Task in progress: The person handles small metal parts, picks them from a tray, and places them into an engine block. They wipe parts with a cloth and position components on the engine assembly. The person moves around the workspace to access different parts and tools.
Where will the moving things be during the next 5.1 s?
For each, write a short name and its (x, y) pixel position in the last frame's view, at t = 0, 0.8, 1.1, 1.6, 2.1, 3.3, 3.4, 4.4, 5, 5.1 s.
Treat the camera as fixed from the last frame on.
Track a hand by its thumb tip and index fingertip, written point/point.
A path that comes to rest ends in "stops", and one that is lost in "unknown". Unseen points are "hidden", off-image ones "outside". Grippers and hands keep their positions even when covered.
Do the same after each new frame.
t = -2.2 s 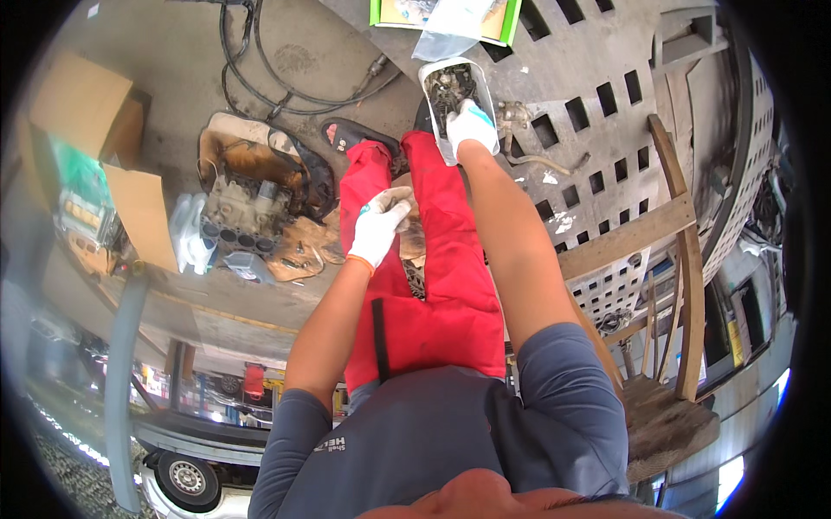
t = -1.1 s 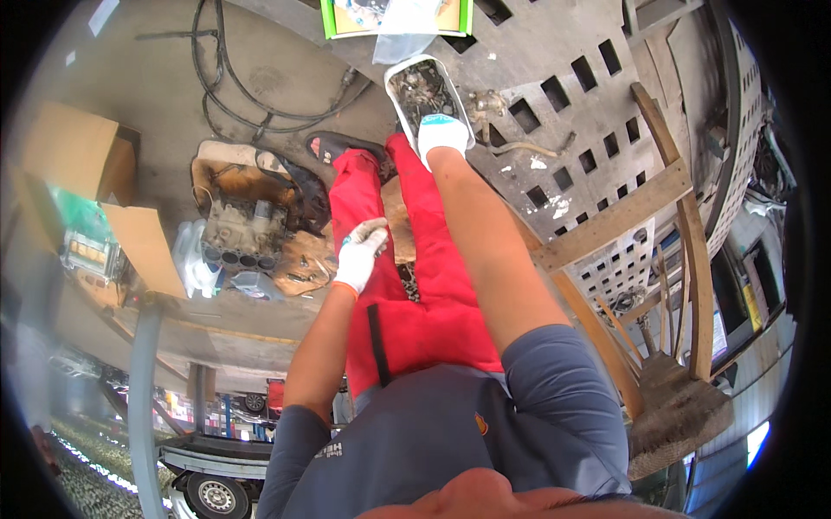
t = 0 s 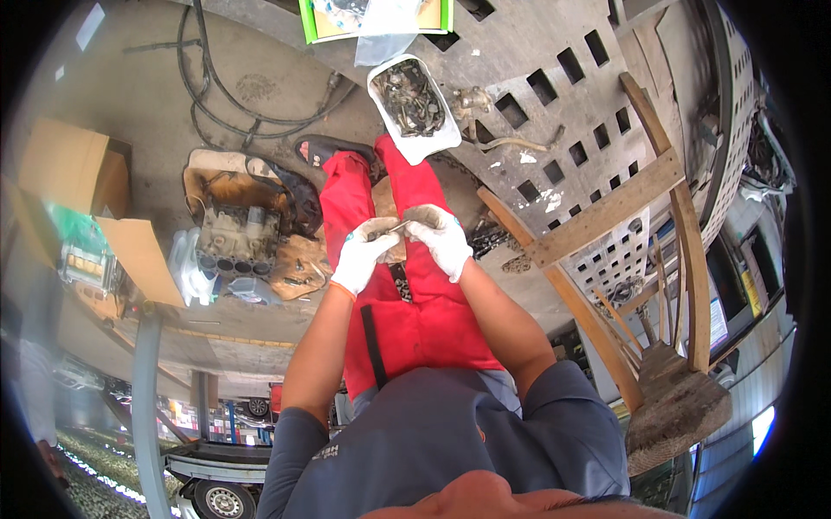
handful of metal bolts: (393, 230) (400, 233) (399, 233) (402, 243) (384, 237) (393, 231) (393, 230) (377, 240) stops
left hand: (393, 235)/(394, 224) (405, 243)/(403, 222) (401, 241)/(401, 227) (406, 251)/(407, 251) (384, 243)/(386, 235) (396, 235)/(402, 234) (396, 235)/(402, 234) (375, 236)/(381, 230) stops
right hand: (411, 226)/(407, 214) (420, 227)/(413, 215) (418, 227)/(411, 216) (412, 220)/(409, 208) (423, 111)/(436, 109) (404, 240)/(401, 229) (404, 240)/(401, 229) (407, 117)/(407, 108) (420, 130)/(415, 127) (427, 139)/(423, 137)

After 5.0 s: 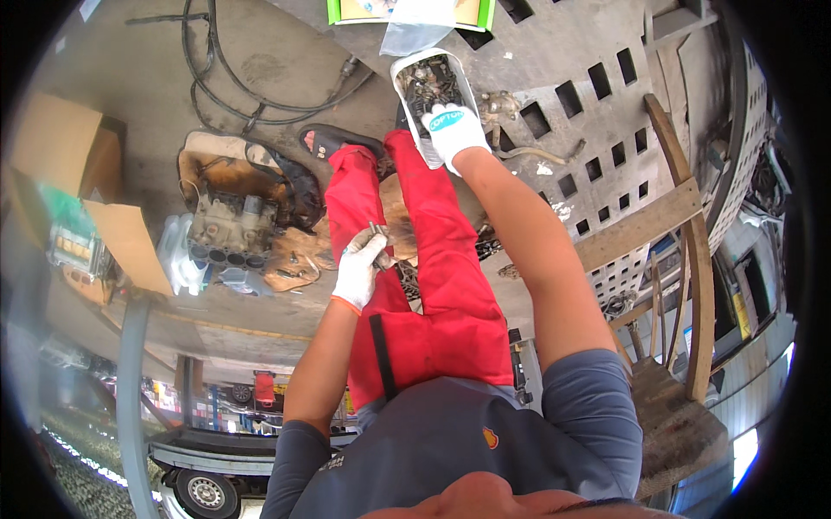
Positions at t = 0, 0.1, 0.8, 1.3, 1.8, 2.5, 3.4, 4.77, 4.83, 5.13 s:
handful of metal bolts: (379, 241) (382, 241) (386, 243) (384, 239) (383, 240) (386, 238) (391, 237) outside outside outside
left hand: (379, 236)/(385, 230) (381, 236)/(386, 230) (385, 237)/(391, 230) (384, 238)/(390, 230) (384, 239)/(389, 231) (386, 239)/(392, 231) (389, 239)/(399, 230) outside outside outside
right hand: (440, 130)/(434, 125) (446, 140)/(442, 137) (443, 116)/(440, 86) (437, 136)/(443, 107) (429, 133)/(420, 117) (435, 132)/(429, 125) (420, 86)/(417, 73) outside outside outside

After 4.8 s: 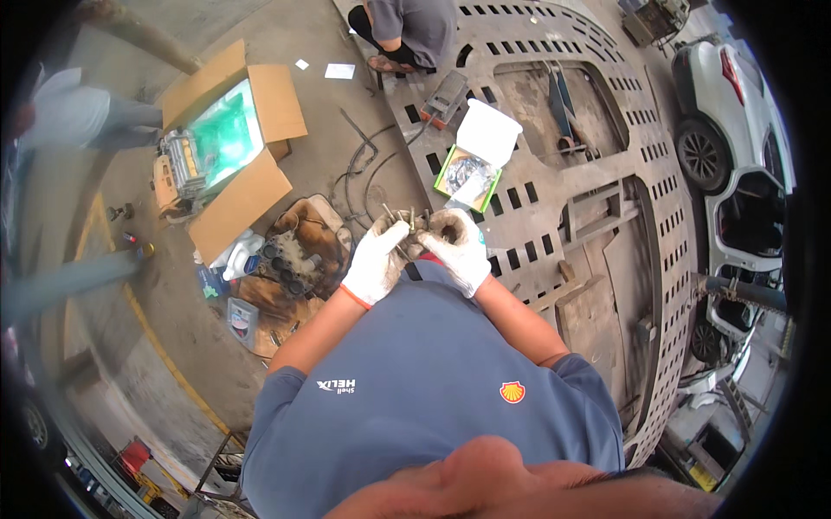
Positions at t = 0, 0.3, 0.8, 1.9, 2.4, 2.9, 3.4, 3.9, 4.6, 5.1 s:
handful of metal bolts: (406, 223) (418, 226) (438, 237) (449, 257) (436, 281) (421, 294) (414, 276) (411, 270) stops
left hand: (400, 223)/(407, 215) (414, 227)/(418, 217) (438, 237)/(438, 228) (446, 255)/(446, 247) (435, 282)/(437, 280) (422, 293)/(423, 292) (413, 275)/(414, 274) (410, 269)/(411, 268) stops
right hand: (421, 239)/(432, 223) (438, 242)/(441, 223) (453, 252)/(457, 226) (461, 273)/(462, 262) (447, 292)/(447, 277) (430, 304)/(429, 292) (455, 253)/(454, 250) (443, 260)/(445, 259) (446, 261)/(447, 262) (455, 236)/(452, 238)

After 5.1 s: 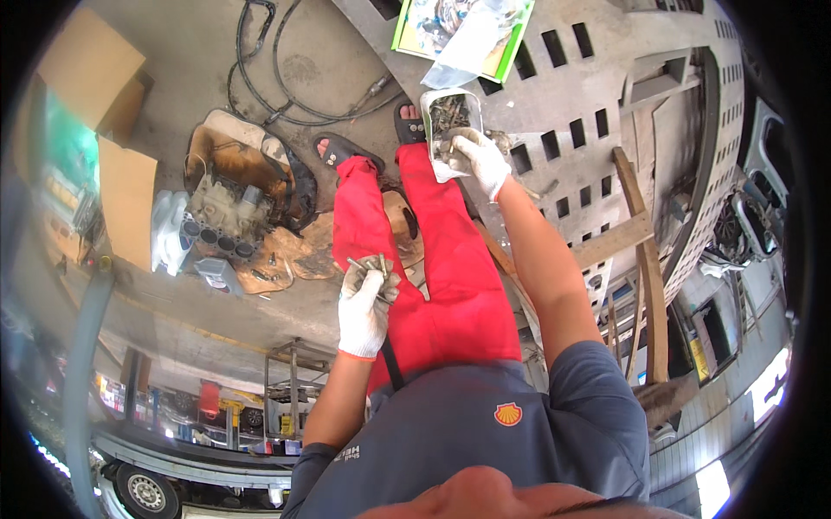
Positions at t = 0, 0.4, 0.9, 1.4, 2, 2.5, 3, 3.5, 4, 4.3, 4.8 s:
handful of metal bolts: (374, 269) (330, 335) (240, 451) (259, 474) (280, 488) (273, 492) (288, 495) (299, 499) (372, 413) (395, 316) (407, 265)
left hand: (375, 272)/(372, 260) (332, 341)/(326, 320) (243, 456)/(232, 441) (258, 480)/(248, 471) (279, 485)/(267, 478) (272, 495)/(263, 492) (280, 499)/(275, 487) (258, 493)/(282, 494) (373, 411)/(387, 392) (393, 318)/(402, 310) (410, 261)/(416, 255)
right hand: (454, 140)/(447, 135) (376, 334)/(358, 301) (242, 467)/(224, 439) (243, 477)/(236, 463) (264, 504)/(255, 479) (253, 497)/(247, 480) (259, 501)/(259, 482) (267, 508)/(266, 488) (373, 412)/(365, 394) (404, 310)/(396, 303) (463, 159)/(466, 152)

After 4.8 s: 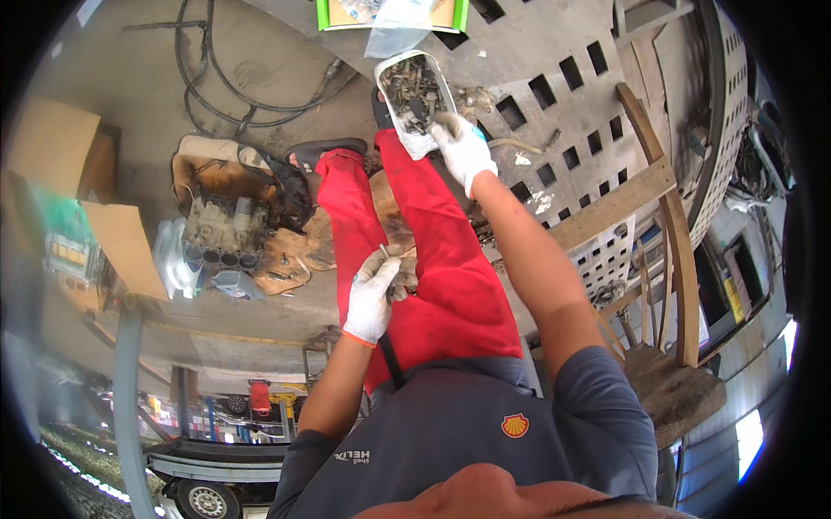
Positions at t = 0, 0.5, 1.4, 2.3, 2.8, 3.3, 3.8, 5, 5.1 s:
handful of metal bolts: (390, 262) (380, 267) (389, 230) (416, 159) (396, 199) (320, 402) (331, 483) (345, 437) (342, 437)
left hand: (392, 258)/(399, 249) (380, 265)/(389, 256) (395, 229)/(401, 222) (417, 162)/(426, 164) (395, 201)/(409, 202) (315, 410)/(325, 395) (328, 489)/(315, 476) (340, 436)/(336, 436) (337, 436)/(334, 435)
right hand: (434, 129)/(438, 120) (416, 125)/(420, 118) (435, 121)/(437, 124) (426, 164)/(438, 154) (436, 146)/(445, 133) (323, 407)/(321, 386) (303, 489)/(302, 473) (338, 440)/(333, 435) (336, 441)/(330, 435)

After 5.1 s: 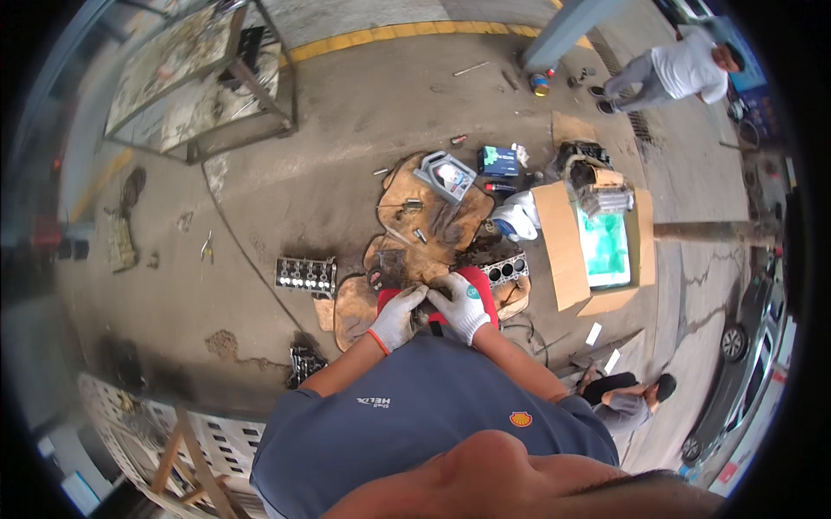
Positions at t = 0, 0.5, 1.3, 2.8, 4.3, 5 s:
handful of metal bolts: (422, 301) (455, 174) (504, 29) (611, 70) (631, 102) (572, 110)
left hand: (423, 288)/(430, 288) (461, 167)/(462, 173) (507, 26)/(512, 33) (614, 76)/(608, 77) (635, 107)/(629, 111) (575, 117)/(567, 118)
right hand: (433, 294)/(435, 285) (463, 157)/(460, 164) (533, 41)/(523, 39) (619, 66)/(611, 72) (629, 102)/(627, 110) (573, 110)/(569, 115)

